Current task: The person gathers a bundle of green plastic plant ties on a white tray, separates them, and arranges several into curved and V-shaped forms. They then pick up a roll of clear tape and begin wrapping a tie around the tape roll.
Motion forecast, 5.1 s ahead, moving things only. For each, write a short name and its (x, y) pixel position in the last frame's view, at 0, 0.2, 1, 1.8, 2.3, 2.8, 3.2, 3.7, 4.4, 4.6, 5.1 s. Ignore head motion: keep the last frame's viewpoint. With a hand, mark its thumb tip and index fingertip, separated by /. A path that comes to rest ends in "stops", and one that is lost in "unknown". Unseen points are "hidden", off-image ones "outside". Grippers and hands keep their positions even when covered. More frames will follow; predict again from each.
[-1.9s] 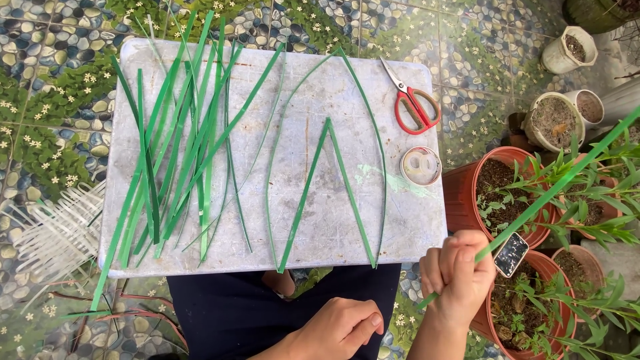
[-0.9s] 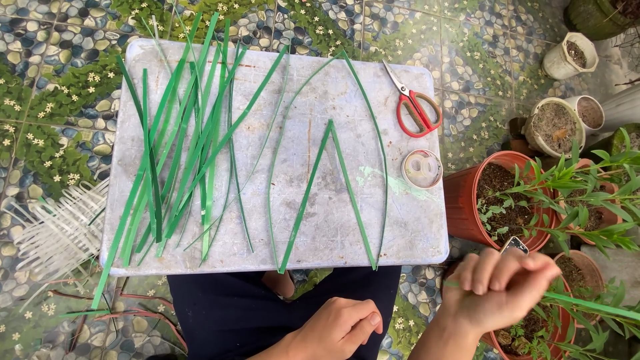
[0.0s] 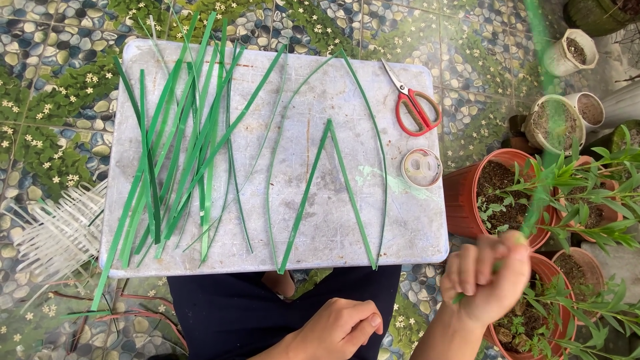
long green plastic strip: (548, 160) (533, 219) (604, 272) (540, 153) (398, 125) (427, 134) (465, 132) (446, 154) (374, 148) (456, 151) (420, 204)
left hand: (377, 316)/(376, 332) (377, 315)/(377, 332) (376, 315)/(376, 332) (376, 316)/(375, 333) (376, 317)/(374, 332) (374, 317)/(372, 332) (371, 309)/(368, 328) (353, 282)/(358, 282) (335, 281)/(338, 272) (341, 278)/(343, 283) (342, 276)/(341, 284)
right hand: (519, 248)/(499, 251) (516, 223)/(492, 235) (578, 287)/(530, 282) (477, 218)/(452, 232) (394, 216)/(379, 224) (388, 229)/(375, 220) (378, 223)/(364, 221) (403, 223)/(396, 215) (346, 244)/(337, 237) (378, 230)/(374, 217) (412, 211)/(396, 208)

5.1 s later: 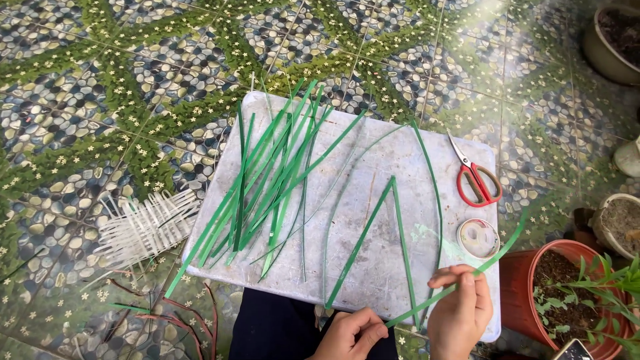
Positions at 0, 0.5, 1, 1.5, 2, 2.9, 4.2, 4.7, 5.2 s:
long green plastic strip: (478, 271) (505, 240) (497, 250) (475, 255) (427, 200) (377, 206) (350, 206) (340, 203) (344, 205)
curved green plastic strip: (440, 212) (440, 212) (440, 212) (440, 212) (440, 212) (440, 212) (401, 199) (367, 211) (365, 193)
short green plastic strip: (360, 241) (360, 241) (360, 241) (360, 241) (360, 241) (360, 241) (352, 220) (339, 218) (351, 224)
short green plastic strip: (405, 252) (405, 252) (405, 252) (405, 252) (405, 252) (405, 252) (400, 225) (372, 240) (368, 231)
left hand: (388, 325)/(385, 334) (380, 332)/(357, 345) (366, 348)/(372, 357) (368, 333)/(381, 331) (380, 321)/(386, 326) (365, 218)/(367, 216) (358, 213)/(357, 182) (342, 201)/(347, 178) (358, 201)/(347, 176)
right hand: (469, 276)/(453, 269) (465, 248)/(436, 276) (450, 259)/(442, 244) (458, 271)/(453, 263) (388, 282)/(378, 278) (375, 207)/(381, 189) (371, 232)/(400, 204) (370, 232)/(371, 223) (368, 206)/(376, 189)

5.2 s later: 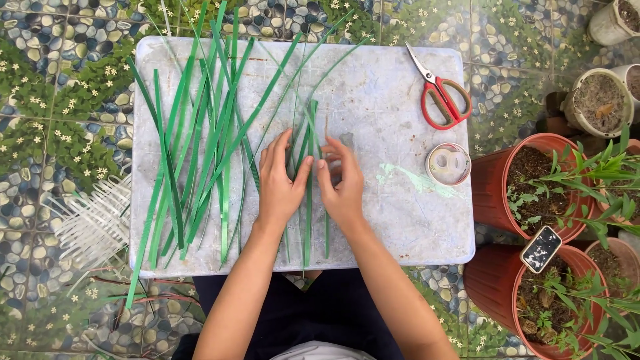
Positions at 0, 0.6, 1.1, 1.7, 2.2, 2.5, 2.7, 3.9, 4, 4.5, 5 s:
long green plastic strip: (300, 160) (300, 158) (297, 154) (291, 155) (289, 152) (292, 149) (294, 150) (295, 160) stops
curved green plastic strip: (317, 145) (315, 149) (315, 149) (315, 149) (332, 146) (392, 149) (396, 149) (405, 144) stops
thin curved green plastic strip: (292, 145) (307, 138) stops
short green plastic strip: (309, 184) (310, 198) (312, 195) (305, 200) (303, 198) (306, 199) (311, 203) (325, 192) stops
short green plastic strip: (327, 190) (312, 199) (313, 199) (311, 201) (309, 201) (311, 201) (313, 202) hidden hidden hidden hidden
small clear tape roll: hidden hidden (448, 162) (367, 132) (355, 124) (355, 124) (355, 124) (379, 120) (381, 121) (389, 139) (391, 150)
left hand: (310, 158)/(290, 131) (313, 166)/(310, 139) (316, 166)/(306, 135) (314, 166)/(302, 135) (307, 165)/(311, 149) (309, 165)/(312, 147) (310, 161)/(313, 148) (370, 141)/(372, 110) (372, 139)/(370, 107) (385, 167)/(376, 134) (386, 163)/(383, 141)
right hand: (322, 161)/(328, 139) (343, 160)/(344, 135) (450, 181)/(477, 149) (364, 143)/(384, 113) (337, 161)/(336, 153) (386, 178)/(395, 154) (394, 183)/(397, 153) (401, 194)/(407, 172) (398, 194)/(410, 171) (406, 185)/(415, 160) (401, 188)/(414, 165)

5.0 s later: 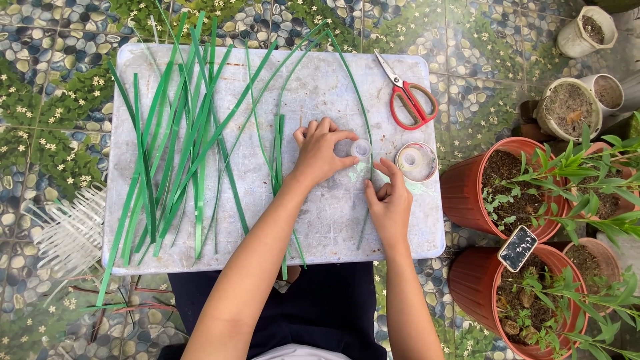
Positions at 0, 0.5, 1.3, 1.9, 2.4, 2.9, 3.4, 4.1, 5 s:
small clear tape roll: (361, 149) (363, 148) (362, 151) (360, 150) (359, 149) (361, 148) (386, 159) (359, 152) (358, 150)
small yellowish tape roll: (411, 160) (414, 159) (368, 147) (360, 144) (359, 144) (360, 144) (408, 159) (398, 159) (398, 159)
large thin tape ring: (416, 162) (416, 162) (416, 162) (416, 162) (418, 161) (414, 157) (437, 166) (408, 167) (409, 171)
left hand: (357, 162)/(354, 141) (354, 164)/(350, 128) (355, 169)/(349, 125) (355, 169)/(348, 125) (358, 164)/(354, 131) (359, 159)/(357, 134) (407, 172)/(404, 148) (368, 171)/(363, 136) (364, 161)/(357, 132)
right hand: (371, 185)/(381, 162) (413, 172)/(440, 157) (365, 159)/(405, 124) (375, 164)/(399, 120) (393, 172)/(410, 150) (394, 175)/(452, 147) (415, 179)/(481, 164) (394, 185)/(450, 148) (392, 189)/(443, 161)

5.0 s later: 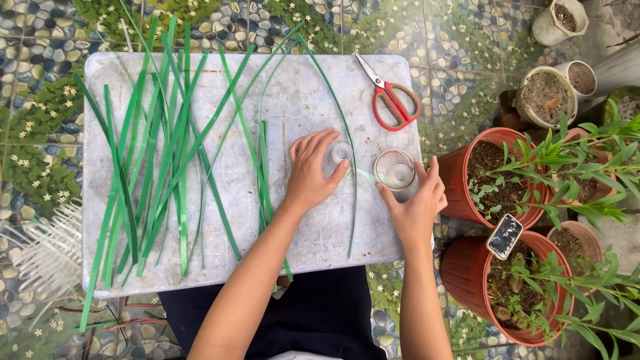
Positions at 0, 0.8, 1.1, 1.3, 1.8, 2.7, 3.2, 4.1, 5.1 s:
large thin tape ring: (394, 169) (384, 169) (375, 171) (398, 163) (386, 170) (378, 163) (381, 171) (382, 160) (376, 160)
left hand: (348, 163)/(340, 134) (346, 163)/(338, 133) (344, 161)/(337, 132) (345, 162)/(337, 132) (343, 160)/(337, 131) (333, 158)/(335, 131) (331, 160)/(333, 132) (331, 166)/(335, 133) (342, 178)/(350, 137)
right hand: (378, 189)/(427, 158) (369, 190)/(418, 154) (360, 193)/(404, 156) (382, 184)/(422, 152) (373, 192)/(416, 156) (363, 183)/(413, 146) (367, 192)/(417, 155) (366, 181)/(413, 145) (362, 182)/(411, 146)

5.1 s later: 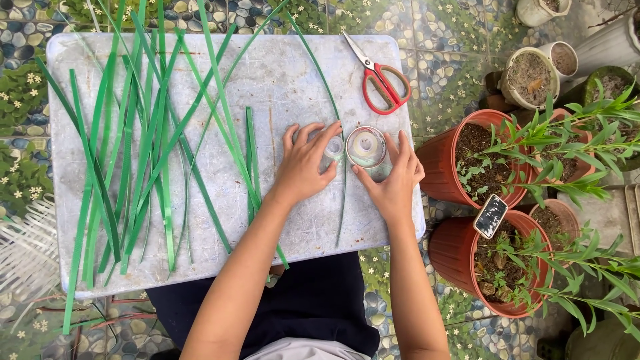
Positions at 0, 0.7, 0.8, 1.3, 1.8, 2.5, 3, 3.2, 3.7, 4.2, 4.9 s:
curved green plastic strip: (339, 122) (339, 122) (340, 123) (394, 123) (416, 122) (414, 129) (378, 133) (376, 134) (374, 134) stops
small clear tape roll: (334, 146) (333, 144) (332, 145) (335, 144) (346, 138) (367, 141) stops
left hand: (332, 166)/(340, 123) (334, 161)/(333, 119) (333, 160)/(332, 120) (333, 158)/(329, 118) (345, 152)/(332, 107) (364, 158)/(368, 107) (368, 171)/(355, 108) (368, 171)/(355, 107) (367, 171)/(354, 108) (367, 171)/(353, 109) (367, 170)/(363, 113)
right hand: (353, 169)/(402, 131) (335, 189)/(356, 199) (337, 189)/(354, 197) (379, 192)/(380, 207) (398, 189)/(395, 205) (396, 190)/(394, 206) (376, 192)/(381, 206) (370, 191)/(380, 204) (372, 193)/(382, 182) (371, 195)/(373, 175) (374, 192)/(376, 173)

